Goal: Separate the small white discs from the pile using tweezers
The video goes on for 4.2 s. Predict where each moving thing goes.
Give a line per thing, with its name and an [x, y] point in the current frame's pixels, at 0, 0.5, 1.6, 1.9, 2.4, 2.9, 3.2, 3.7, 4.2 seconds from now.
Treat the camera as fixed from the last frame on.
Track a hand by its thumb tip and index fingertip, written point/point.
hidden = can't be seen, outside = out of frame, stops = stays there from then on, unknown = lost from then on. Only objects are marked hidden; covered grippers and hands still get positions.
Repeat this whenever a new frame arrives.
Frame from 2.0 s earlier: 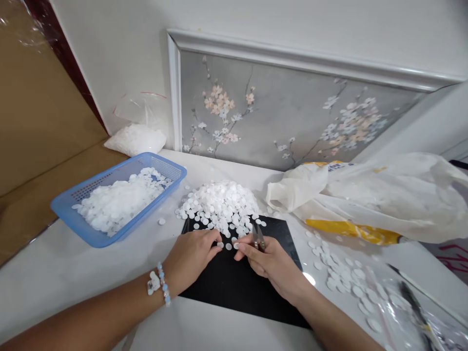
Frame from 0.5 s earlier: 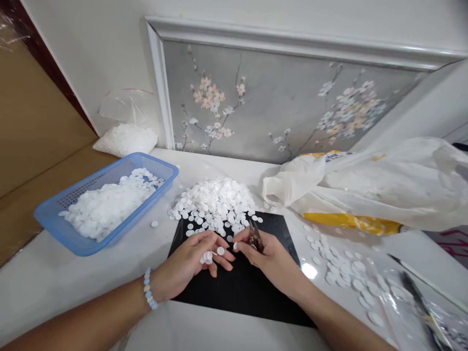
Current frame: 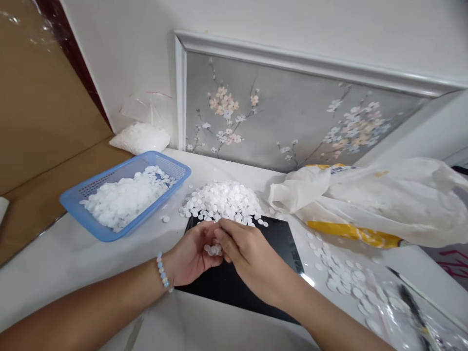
metal tweezers: [251, 242] [240, 247] stops
handful of small white discs: [213, 250] [206, 240] hidden hidden hidden hidden hidden hidden hidden
left hand: [221, 224]/[219, 236] [217, 216]/[219, 225] [239, 240]/[236, 245] [240, 240]/[236, 247] [240, 241]/[236, 251] [240, 243]/[237, 252] [240, 242]/[238, 252] [241, 247]/[240, 255] [241, 246]/[241, 253]
right hand: [215, 231]/[212, 247] [235, 247]/[230, 251] [249, 249]/[236, 230] [247, 252]/[234, 236] [246, 253]/[236, 237] [247, 253]/[237, 239] stops

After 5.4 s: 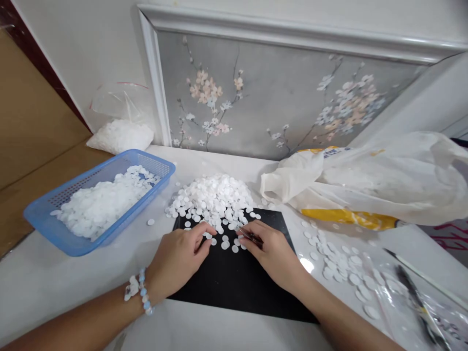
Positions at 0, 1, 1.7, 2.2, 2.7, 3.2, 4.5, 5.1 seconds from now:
metal tweezers: [252, 237] [246, 258] [258, 244] [263, 236] [251, 248] [252, 240] [242, 250] [237, 253]
small bunch of white discs: hidden hidden hidden [227, 256] [205, 253] [202, 254] hidden [208, 246]
left hand: [212, 240]/[216, 239] [217, 255]/[214, 257] [221, 265]/[220, 267] [222, 265]/[229, 267] [219, 234]/[212, 242] [219, 231]/[223, 239] [219, 257]/[219, 265] [217, 245]/[216, 253]
right hand: [243, 237]/[239, 239] [237, 260]/[241, 269] [246, 248]/[248, 252] [254, 246]/[257, 247] [248, 257]/[253, 259] [251, 253]/[244, 255] [235, 253]/[231, 256] [229, 262]/[233, 262]

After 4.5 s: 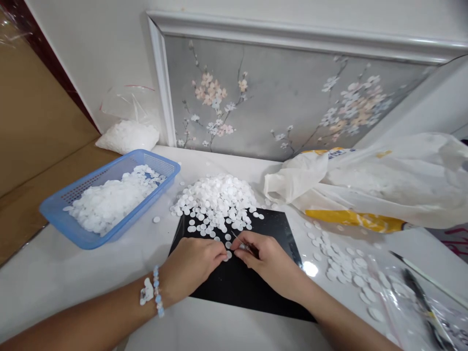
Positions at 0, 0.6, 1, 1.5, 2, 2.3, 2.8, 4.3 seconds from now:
metal tweezers: [246, 248] [241, 250] [240, 243] [245, 249] [249, 246] [250, 245] [258, 226] [250, 248]
small bunch of white discs: hidden [212, 243] [206, 246] [214, 233] [202, 237] hidden hidden hidden
left hand: [223, 254]/[222, 262] [221, 242]/[220, 250] [229, 245]/[226, 253] [216, 223]/[211, 227] [211, 217]/[218, 223] [204, 219]/[213, 221] [217, 258]/[213, 255] [230, 238]/[228, 239]
right hand: [238, 250]/[234, 253] [232, 259]/[237, 260] [223, 253]/[236, 260] [233, 251]/[231, 255] [235, 245]/[229, 249] [233, 245]/[227, 247] [243, 234]/[244, 233] [245, 226]/[233, 243]

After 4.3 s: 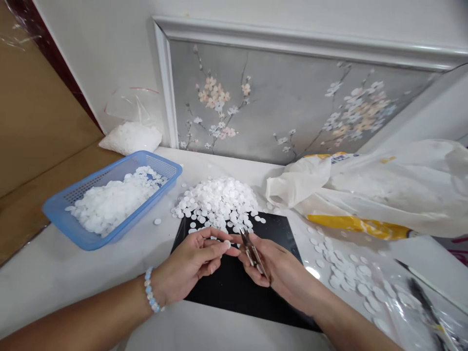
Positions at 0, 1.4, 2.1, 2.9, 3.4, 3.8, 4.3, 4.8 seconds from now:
metal tweezers: [252, 253] [232, 248] [232, 248] [264, 228] [257, 239] [254, 255] [254, 240] [232, 246]
small white disc: hidden hidden hidden hidden [220, 253] [224, 253] [231, 252] [228, 246]
left hand: [231, 242]/[229, 243] [231, 246]/[231, 251] [233, 246]/[231, 252] [228, 238]/[226, 248] [220, 228]/[224, 231] [239, 260]/[237, 257] [234, 250]/[232, 251] [232, 244]/[231, 250]
right hand: [247, 230]/[234, 247] [240, 255]/[227, 239] [240, 256]/[226, 238] [253, 230]/[252, 223] [250, 240]/[252, 244] [234, 257]/[245, 266] [247, 240]/[241, 245] [242, 254]/[230, 238]

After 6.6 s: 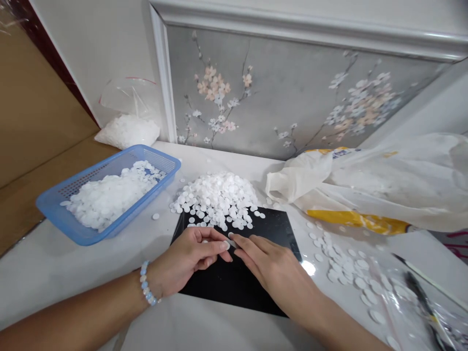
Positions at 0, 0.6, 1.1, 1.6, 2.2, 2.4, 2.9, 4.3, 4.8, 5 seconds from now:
metal tweezers: [233, 243] [248, 225] [264, 234] [250, 245] [248, 240] [244, 240] [258, 231] [230, 244] stops
small white disc: [227, 245] [222, 244] [217, 250] [217, 250] [221, 242] [224, 243] [228, 251] [223, 243] stops
left hand: [231, 242]/[229, 249] [228, 244]/[232, 245] [219, 225]/[220, 231] [221, 236]/[220, 243] [219, 237]/[212, 248] [224, 234]/[214, 246] [233, 247]/[227, 248] [229, 241]/[224, 244] stops
right hand: [239, 251]/[230, 238] [248, 235]/[237, 216] [254, 228]/[256, 238] [246, 242]/[241, 244] [241, 241]/[239, 240] [243, 239]/[240, 244] [237, 241]/[247, 248] [236, 249]/[232, 250] [235, 249]/[234, 256] [235, 250]/[234, 257]

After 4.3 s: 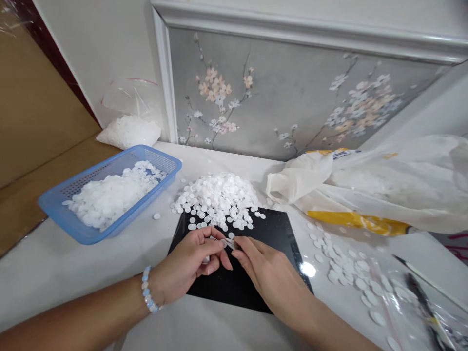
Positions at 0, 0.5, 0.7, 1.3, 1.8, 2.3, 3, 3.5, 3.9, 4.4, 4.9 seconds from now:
metal tweezers: [230, 244] [230, 245] [231, 245] [239, 238] [253, 231] [266, 224] [236, 234] [251, 226] [246, 239] [244, 234] [237, 244]
left hand: [229, 241]/[224, 243] [232, 242]/[226, 246] [231, 242]/[225, 246] [223, 234]/[221, 243] [235, 249]/[226, 253] [243, 308]/[246, 329] [215, 238]/[218, 243] [215, 238]/[213, 238] [220, 244]/[215, 246] [219, 226]/[214, 229] [213, 212]/[221, 229]
right hand: [237, 249]/[232, 250] [235, 249]/[234, 256] [235, 250]/[235, 257] [240, 244]/[239, 244] [231, 259]/[232, 259] [252, 225]/[254, 226] [229, 241]/[232, 248] [239, 225]/[243, 238] [237, 245]/[233, 249] [237, 234]/[237, 247] [229, 247]/[239, 254]

